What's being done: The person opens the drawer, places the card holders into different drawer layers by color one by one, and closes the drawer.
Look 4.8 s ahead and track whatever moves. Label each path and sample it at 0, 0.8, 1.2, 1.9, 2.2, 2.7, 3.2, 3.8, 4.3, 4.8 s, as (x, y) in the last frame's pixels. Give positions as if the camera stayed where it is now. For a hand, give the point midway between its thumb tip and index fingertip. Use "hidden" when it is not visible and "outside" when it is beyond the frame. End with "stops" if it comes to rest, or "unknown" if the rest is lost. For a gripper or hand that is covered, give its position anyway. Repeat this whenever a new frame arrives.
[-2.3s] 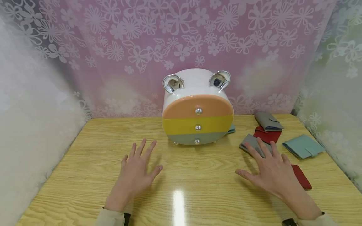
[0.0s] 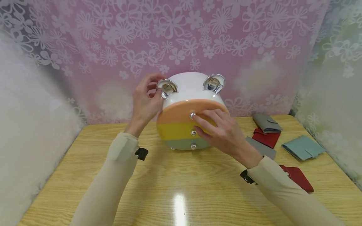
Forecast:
orange drawer with silver knob: (192, 112) (188, 113) (188, 112) (188, 112) (188, 113) (188, 114) (189, 114) (189, 116) stops
right hand: (196, 123) (189, 122) (188, 119) (187, 119) (187, 120) (187, 122) (187, 123) (186, 126) (186, 129) (187, 132)

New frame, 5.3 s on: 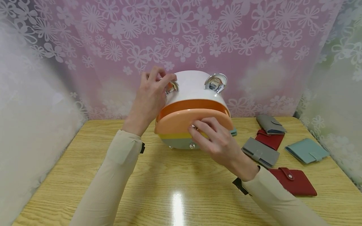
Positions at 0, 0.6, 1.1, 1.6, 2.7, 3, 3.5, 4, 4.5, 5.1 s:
orange drawer with silver knob: (193, 117) (194, 119) (194, 120) (195, 122) stops
right hand: (193, 132) (193, 133) (193, 136) (194, 139) (195, 143) (196, 144) (196, 146) (200, 145) (207, 144) (221, 139)

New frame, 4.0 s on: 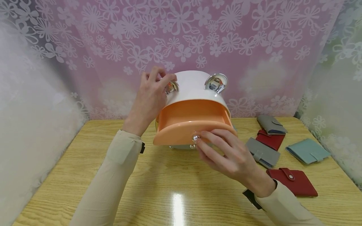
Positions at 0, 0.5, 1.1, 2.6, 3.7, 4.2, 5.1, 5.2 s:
right hand: (200, 145) (207, 144) (221, 138) (256, 121) (259, 119) (251, 122) (247, 125) (246, 126)

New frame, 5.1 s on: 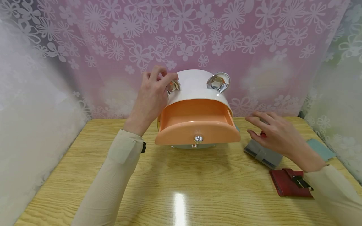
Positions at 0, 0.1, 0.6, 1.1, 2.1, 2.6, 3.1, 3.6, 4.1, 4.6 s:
right hand: (250, 126) (249, 127) (247, 128) (245, 132) (240, 131) (239, 132) (244, 135) (234, 132) (240, 130) (251, 129)

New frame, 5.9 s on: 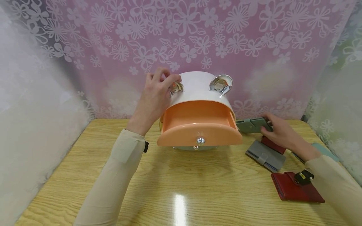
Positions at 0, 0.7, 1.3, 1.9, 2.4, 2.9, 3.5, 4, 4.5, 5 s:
mint green card holder: (253, 126) (261, 124) (265, 119) (269, 115) (270, 110) (262, 108) (245, 109) (232, 110) (226, 111) (223, 114)
right hand: (263, 122) (270, 123) (278, 117) (284, 114) (290, 114) (283, 113) (266, 115) (253, 113) (245, 112) (241, 113)

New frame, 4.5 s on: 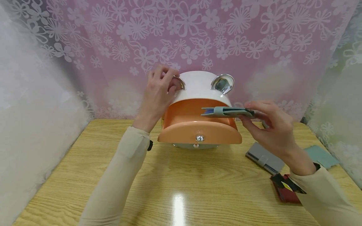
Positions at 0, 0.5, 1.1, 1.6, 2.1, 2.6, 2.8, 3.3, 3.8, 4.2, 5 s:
mint green card holder: (227, 112) (224, 115) (218, 114) (215, 114) (211, 114) (209, 113) stops
right hand: (247, 114) (242, 115) (238, 117) (235, 118) (233, 121) (231, 121) (232, 120) (242, 117) (252, 122) (258, 123) (264, 126)

